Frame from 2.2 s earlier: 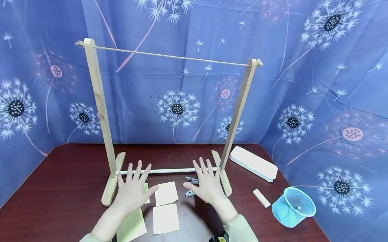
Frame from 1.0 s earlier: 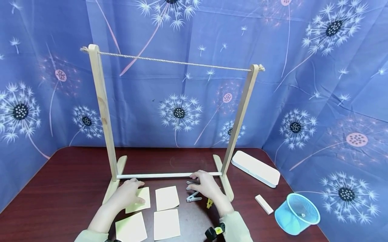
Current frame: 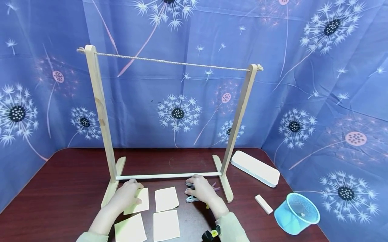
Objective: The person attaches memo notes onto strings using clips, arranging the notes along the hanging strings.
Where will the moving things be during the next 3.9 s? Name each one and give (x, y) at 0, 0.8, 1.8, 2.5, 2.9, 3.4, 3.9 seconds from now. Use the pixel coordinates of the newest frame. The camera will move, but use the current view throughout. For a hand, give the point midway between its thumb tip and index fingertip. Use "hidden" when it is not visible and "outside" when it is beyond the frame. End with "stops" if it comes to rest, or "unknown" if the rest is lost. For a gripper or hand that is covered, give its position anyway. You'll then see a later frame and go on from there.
yellow memo note: (138, 202) (136, 203) (141, 199) (173, 163) (191, 147) (203, 118) (219, 103)
gray clip: (190, 185) (190, 180) (203, 172) (217, 146) (225, 120) (239, 78) (246, 55)
left hand: (145, 195) (143, 194) (146, 188) (173, 157) (191, 141) (200, 112) (215, 96)
right hand: (188, 187) (187, 182) (202, 168) (215, 145) (224, 120) (241, 75) (250, 50)

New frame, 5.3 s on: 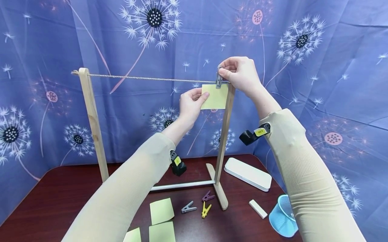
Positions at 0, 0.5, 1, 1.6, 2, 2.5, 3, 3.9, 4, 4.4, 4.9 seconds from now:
left hand: (210, 91) (210, 90) (209, 94) (201, 102) (196, 118) (184, 156) (173, 185) (161, 203) (160, 204) stops
right hand: (222, 70) (220, 71) (220, 69) (228, 67) (230, 83) (212, 125) (201, 154) (193, 188) (193, 192) (192, 203) (194, 205)

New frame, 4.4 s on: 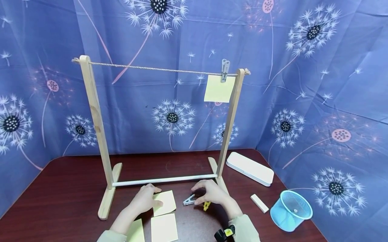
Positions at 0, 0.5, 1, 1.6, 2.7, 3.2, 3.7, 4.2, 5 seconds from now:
yellow memo note: (165, 202) (164, 203) (164, 203) (162, 202) (161, 198) (164, 197) (167, 181) (177, 157) (182, 113)
gray clip: (190, 200) (190, 200) (190, 201) (190, 193) (192, 187) (192, 186) (193, 168) (197, 139) (203, 74)
left hand: (164, 198) (164, 199) (163, 200) (162, 198) (161, 192) (165, 191) (167, 178) (174, 155) (179, 112)
right hand: (195, 197) (196, 199) (196, 199) (194, 191) (194, 184) (194, 183) (194, 169) (198, 137) (204, 71)

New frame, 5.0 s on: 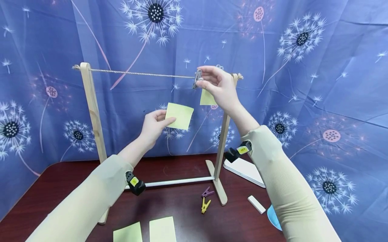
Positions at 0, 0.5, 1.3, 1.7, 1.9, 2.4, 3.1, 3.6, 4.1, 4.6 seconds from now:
yellow memo note: (179, 116) (184, 96) (187, 94) stops
gray clip: (198, 79) (197, 62) (194, 69) (192, 73) stops
left hand: (176, 115) (182, 96) (184, 93) (186, 92) (186, 92) (186, 92) (186, 92) (184, 98) (181, 109) (181, 143)
right hand: (200, 76) (198, 56) (197, 60) (193, 64) (193, 66) (191, 69) (191, 67) (195, 63) (207, 76) (210, 110)

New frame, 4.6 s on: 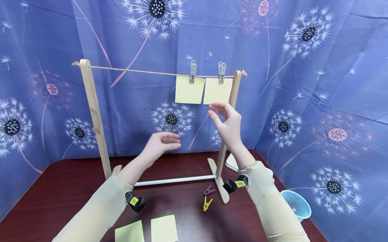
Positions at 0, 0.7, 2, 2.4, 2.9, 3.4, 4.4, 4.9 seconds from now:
left hand: (182, 141) (179, 188) (170, 218) stops
right hand: (212, 108) (212, 155) (212, 186) (212, 189) (210, 190) (208, 191) (209, 189) (209, 187)

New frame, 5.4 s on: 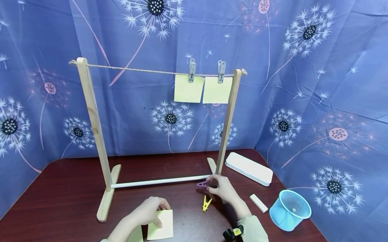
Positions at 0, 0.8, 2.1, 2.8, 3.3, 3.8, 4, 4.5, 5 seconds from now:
yellow memo note: (160, 225) (161, 225) (159, 221) (156, 191) (155, 167) (153, 141) (153, 130) (155, 108) (157, 94)
purple clip: (203, 185) (206, 179) (199, 174) (188, 155) (177, 133) (167, 109) (166, 94) (165, 71) (164, 60)
left hand: (166, 220) (166, 220) (165, 212) (159, 185) (153, 161) (150, 136) (151, 125) (151, 103) (151, 88)
right hand: (209, 185) (209, 177) (202, 171) (190, 152) (180, 132) (170, 107) (169, 92) (167, 67) (166, 52)

